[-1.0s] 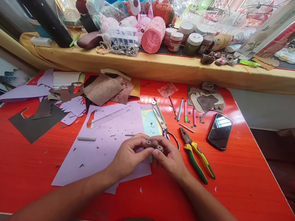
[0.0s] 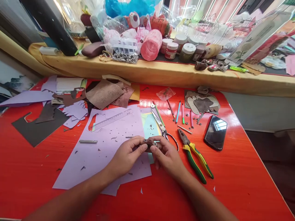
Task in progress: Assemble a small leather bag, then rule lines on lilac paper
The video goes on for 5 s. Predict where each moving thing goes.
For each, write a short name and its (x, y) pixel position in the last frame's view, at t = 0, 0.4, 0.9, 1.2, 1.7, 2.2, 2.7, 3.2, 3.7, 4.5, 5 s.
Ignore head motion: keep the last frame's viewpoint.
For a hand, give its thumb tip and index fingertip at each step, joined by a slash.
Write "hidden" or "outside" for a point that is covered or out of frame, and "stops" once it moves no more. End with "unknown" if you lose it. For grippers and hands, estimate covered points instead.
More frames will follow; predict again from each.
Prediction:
small brown leather bag: (151, 145) (144, 152) (145, 147) (146, 146) (146, 146) (147, 146) (146, 149) (144, 148) (142, 148) (144, 148) (145, 149)
left hand: (149, 144)/(148, 151) (142, 151)/(141, 157) (144, 147)/(146, 152) (143, 146)/(145, 149) (143, 146)/(145, 151) (145, 150)/(143, 137) (144, 152)/(149, 136) (147, 153)/(148, 139) (144, 153)/(138, 142) (143, 156)/(144, 154) (146, 151)/(148, 153)
right hand: (151, 146)/(149, 142) (148, 147)/(146, 146) (148, 146)/(146, 146) (148, 146)/(146, 146) (149, 147)/(146, 147) (149, 148)/(149, 150) (148, 147)/(145, 149) (149, 146)/(147, 146) (148, 150)/(146, 143) (150, 146)/(150, 150) (150, 148)/(148, 151)

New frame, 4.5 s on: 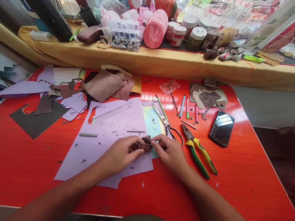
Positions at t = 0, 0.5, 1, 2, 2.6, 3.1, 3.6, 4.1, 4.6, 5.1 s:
left hand: (144, 151)/(145, 150) (148, 147)/(149, 149) (150, 146)/(148, 150) (150, 149)/(147, 154) (148, 146)/(148, 151) (148, 149)/(146, 153) (148, 145)/(146, 150) (148, 145)/(147, 150) (148, 143)/(147, 149) (146, 146)/(144, 152)

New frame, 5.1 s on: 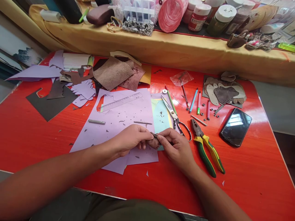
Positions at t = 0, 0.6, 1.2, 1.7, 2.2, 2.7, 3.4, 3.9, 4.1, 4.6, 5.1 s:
small brown leather bag: (153, 141) (155, 139) (154, 139) (153, 140) (154, 137) (155, 135) (155, 134) (153, 134) (153, 137) (153, 137) (154, 140)
left hand: (154, 138)/(150, 143) (156, 136)/(156, 141) (156, 136)/(152, 142) (160, 135)/(154, 142) (155, 138)/(153, 141) (155, 136)/(156, 140) (154, 133)/(157, 137) (155, 132)/(153, 138) (157, 133)/(152, 140) (155, 143)/(151, 142) (155, 141)/(150, 144)
right hand: (158, 136)/(158, 140) (159, 136)/(159, 139) (161, 138)/(157, 139) (158, 139)/(154, 141) (157, 136)/(157, 139) (158, 138)/(159, 139) (162, 132)/(160, 130) (157, 139)/(157, 135) (156, 140)/(154, 133) (159, 135)/(155, 136) (160, 134)/(158, 140)

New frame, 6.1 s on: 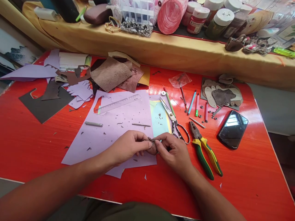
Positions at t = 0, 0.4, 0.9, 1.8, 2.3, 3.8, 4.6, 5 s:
left hand: (153, 146)/(150, 150) (154, 149)/(151, 152) (153, 144)/(149, 149) (151, 144)/(146, 150) (151, 143)/(148, 148) (152, 144)/(150, 149) (154, 140)/(149, 148) (153, 138)/(148, 144)
right hand: (157, 141)/(155, 145) (158, 139)/(159, 145) (156, 142)/(153, 143) (156, 142)/(153, 144) (156, 143)/(152, 143) (157, 143)/(154, 144) (156, 146)/(151, 148) (155, 144)/(150, 142)

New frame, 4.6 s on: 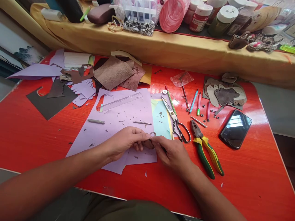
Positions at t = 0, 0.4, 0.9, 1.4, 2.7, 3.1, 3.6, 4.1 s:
small brown leather bag: (149, 142) (150, 140) (152, 137) (153, 137) (150, 139) (147, 137) (148, 146) (149, 146)
left hand: (154, 137)/(149, 145) (154, 135)/(149, 142) (152, 139)/(151, 144) (151, 140)/(150, 142) (150, 141)/(150, 141) (147, 138)/(147, 136) (146, 146)/(144, 148) (146, 144)/(145, 146)
right hand: (156, 144)/(151, 145) (156, 142)/(150, 140) (153, 141)/(152, 140) (156, 140)/(155, 143) (152, 140)/(150, 140) (153, 135)/(150, 134) (186, 135)/(185, 130) (195, 144)/(201, 135)

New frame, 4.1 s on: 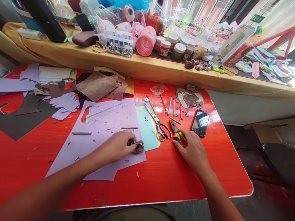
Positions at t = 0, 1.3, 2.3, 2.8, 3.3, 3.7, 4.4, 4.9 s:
pliers with green and yellow handles: (180, 136) (158, 141) (150, 143) (152, 144) (150, 146) (147, 145) (154, 151) (150, 142)
left hand: (136, 145)/(135, 148) (133, 143)/(133, 139) (134, 144)/(135, 141) stops
right hand: (175, 138)/(178, 131) (152, 139)/(155, 136) (144, 137)/(144, 139) (146, 138)/(147, 139) (144, 140)/(145, 141) (143, 140)/(143, 141) (145, 143)/(146, 144) (145, 136)/(146, 138)

